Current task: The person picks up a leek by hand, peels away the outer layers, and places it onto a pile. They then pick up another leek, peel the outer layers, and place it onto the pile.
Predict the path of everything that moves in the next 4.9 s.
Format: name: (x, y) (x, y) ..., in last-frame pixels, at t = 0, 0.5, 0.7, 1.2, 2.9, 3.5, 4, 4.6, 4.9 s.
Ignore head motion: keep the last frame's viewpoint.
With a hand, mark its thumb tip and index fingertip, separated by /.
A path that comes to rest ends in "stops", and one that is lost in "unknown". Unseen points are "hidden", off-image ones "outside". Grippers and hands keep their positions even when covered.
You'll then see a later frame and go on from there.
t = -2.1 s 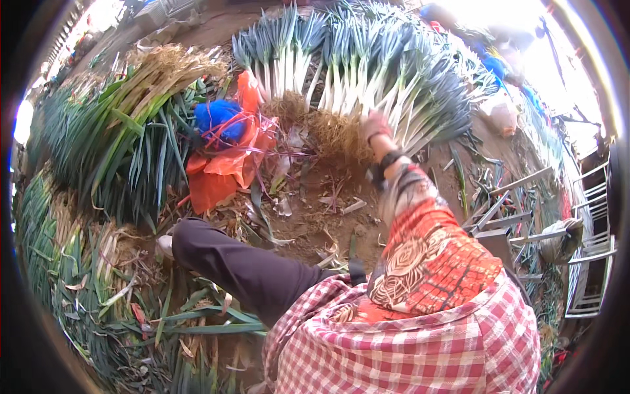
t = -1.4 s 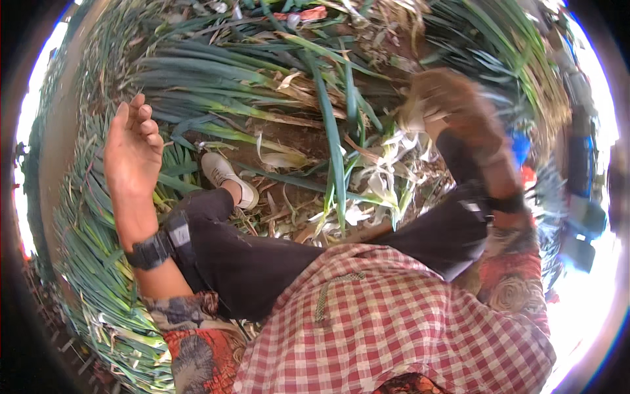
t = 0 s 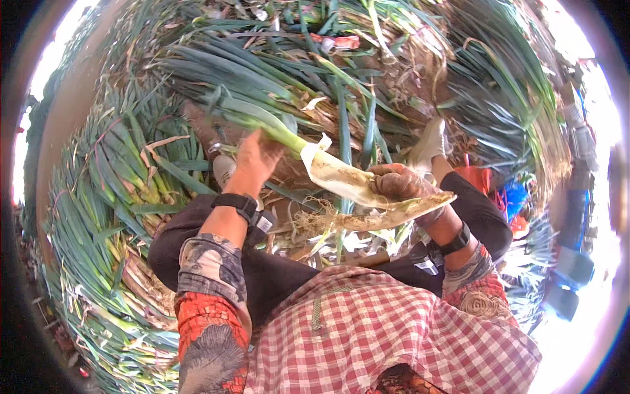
leek with loose pale sheath: (307, 156) (294, 139) (279, 133) (203, 99) hidden hidden hidden hidden hidden
long leek with green leaves: hidden hidden hidden hidden hidden hidden (270, 102) (234, 104) (232, 137)
left hand: (254, 121)/(266, 125) (200, 53)/(206, 53) (183, 57)/(189, 58) (125, 67)/(135, 65) (258, 64)/(263, 67) (216, 71)/(223, 55) (164, 117)/(171, 100) (166, 130)/(176, 120) (188, 108)/(200, 106)
right hand: (377, 203)/(365, 186) (354, 194)/(343, 183) (361, 179)/(346, 184) (393, 206)/(400, 201) (549, 324)/(553, 325) (540, 207)/(532, 203) (315, 153)/(319, 151) (301, 159)/(302, 166) (339, 219)/(339, 205)

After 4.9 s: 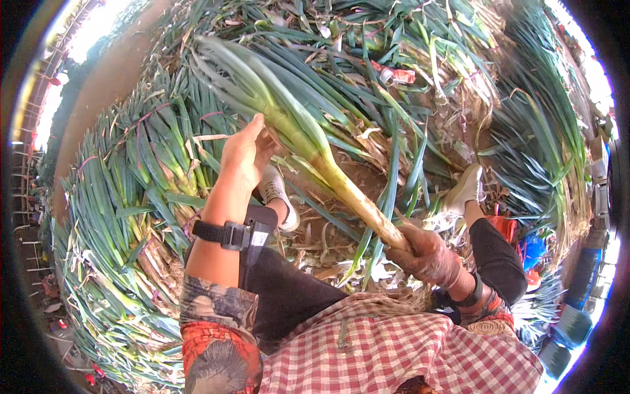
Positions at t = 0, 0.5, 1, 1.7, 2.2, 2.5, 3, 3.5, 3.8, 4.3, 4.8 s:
long leek with green leaves: (325, 165) (321, 147) (317, 148) (290, 131) (323, 138) (337, 168) (335, 120) (274, 118) (267, 119) (284, 128) (243, 101)
left hand: (260, 114)/(271, 115) (264, 74)/(269, 75) (280, 69)/(277, 78) (226, 59)/(258, 42) (268, 52)/(312, 41) (288, 79)/(322, 68) (313, 79)/(315, 85) (234, 52)/(242, 54) (216, 52)/(222, 58) (240, 52)/(232, 57) (173, 62)/(170, 59)
right hand: (388, 253)/(389, 240) (377, 230)/(385, 199) (317, 161)/(338, 145) (379, 167)/(377, 138) (323, 151)/(319, 147) (320, 176)/(316, 158) (340, 173)/(338, 162) (404, 204)/(397, 199) (404, 247)/(409, 240) (396, 249)/(396, 240) (395, 142)/(401, 125)

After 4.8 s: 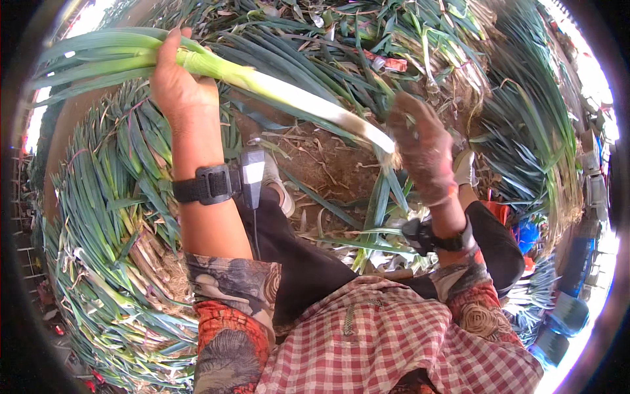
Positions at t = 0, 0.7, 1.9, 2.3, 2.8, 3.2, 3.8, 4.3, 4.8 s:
long leek with green leaves: (241, 77) (231, 76) (315, 37) (352, 46) (309, 53) (299, 50) (277, 92) (259, 66) (488, 86)
left hand: (176, 32)/(171, 32) (194, 35)/(182, 41) (312, 54)/(308, 65) (326, 46)/(344, 64) (318, 33)/(328, 35) (302, 35)/(314, 31) (244, 18)/(248, 37) (279, 40)/(274, 57) (440, 148)/(446, 160)
right hand: (396, 116)/(400, 100) (298, 146)/(292, 131) (366, 146)/(346, 158) (389, 168)/(356, 178) (353, 152)/(352, 141) (346, 160)/(351, 152) (419, 215)/(417, 214) (337, 207)/(336, 188) (449, 160)/(435, 149)

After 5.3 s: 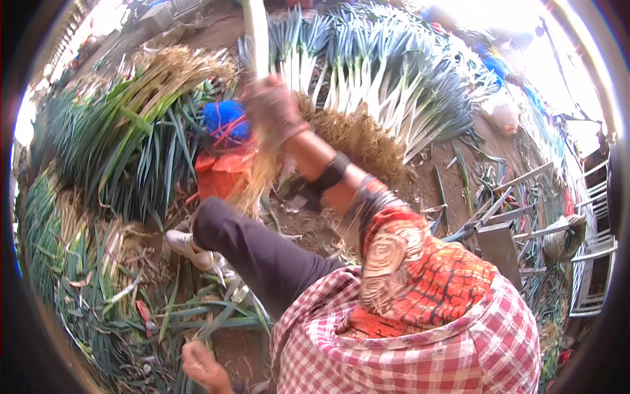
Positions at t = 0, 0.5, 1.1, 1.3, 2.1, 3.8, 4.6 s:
thick leek with green leaves: hidden hidden (191, 365) (191, 365) (174, 380) outside outside
left hand: (194, 343)/(201, 344) (196, 372)/(188, 363) outside outside outside outside outside
right hand: (252, 76)/(249, 90) (323, 162)/(321, 159) (168, 313)/(169, 316) (201, 339)/(196, 338) (184, 366)/(188, 360) (214, 342)/(215, 330) outside

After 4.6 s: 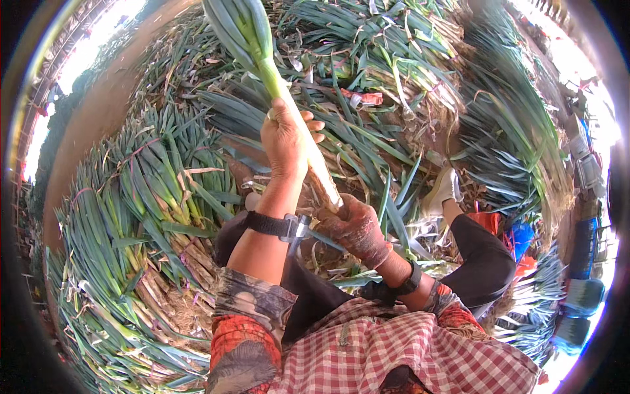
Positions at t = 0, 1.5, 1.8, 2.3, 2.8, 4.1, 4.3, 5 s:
thick leek with green leaves: (283, 103) (306, 81) (310, 71) (289, 88) (294, 91) (313, 81) (285, 79) (285, 85)
left hand: (281, 99)/(296, 108) (337, 182)/(339, 178) (313, 173)/(307, 174) (301, 115)/(302, 113) (303, 121)/(303, 123) (350, 165)/(341, 153) (332, 120)/(319, 116) (319, 131)/(319, 114)
right hand: (323, 213)/(329, 202) (352, 212)/(351, 208) (348, 206)/(349, 201) (334, 205)/(340, 195) (332, 207)/(340, 201) (358, 187)/(372, 183) (348, 192)/(362, 189) (342, 196)/(348, 196)

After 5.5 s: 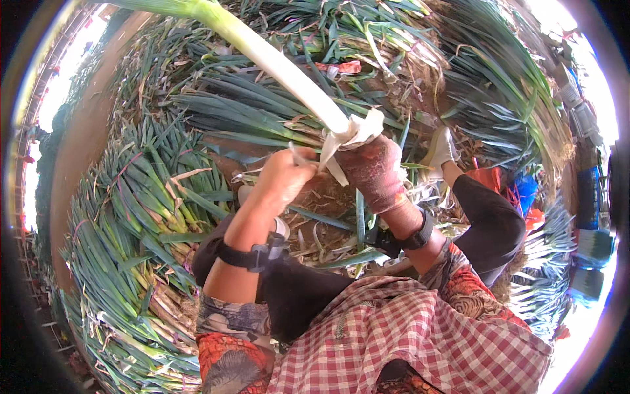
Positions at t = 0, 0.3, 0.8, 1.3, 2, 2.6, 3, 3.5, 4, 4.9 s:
thick leek with green leaves: (261, 54) (218, 78) (207, 92) (194, 117) (217, 144) (193, 110) (296, 107) (586, 166) (595, 231) hidden
left hand: (303, 161)/(300, 144) (253, 83)/(270, 62) (247, 84)/(243, 89) (182, 82)/(181, 88) (182, 95)/(193, 90) (222, 96)/(225, 114) (294, 104)/(312, 99) (470, 234)/(450, 238) (481, 239)/(475, 233) (396, 181)/(396, 148)
right hand: (339, 147)/(345, 136) (327, 170)/(326, 149) (309, 170)/(298, 152) (400, 213)/(396, 202) (341, 183)/(345, 189) (308, 195)/(300, 171) (323, 221)/(321, 201) (557, 193)/(551, 186) (574, 230)/(569, 231) (541, 195)/(538, 186)

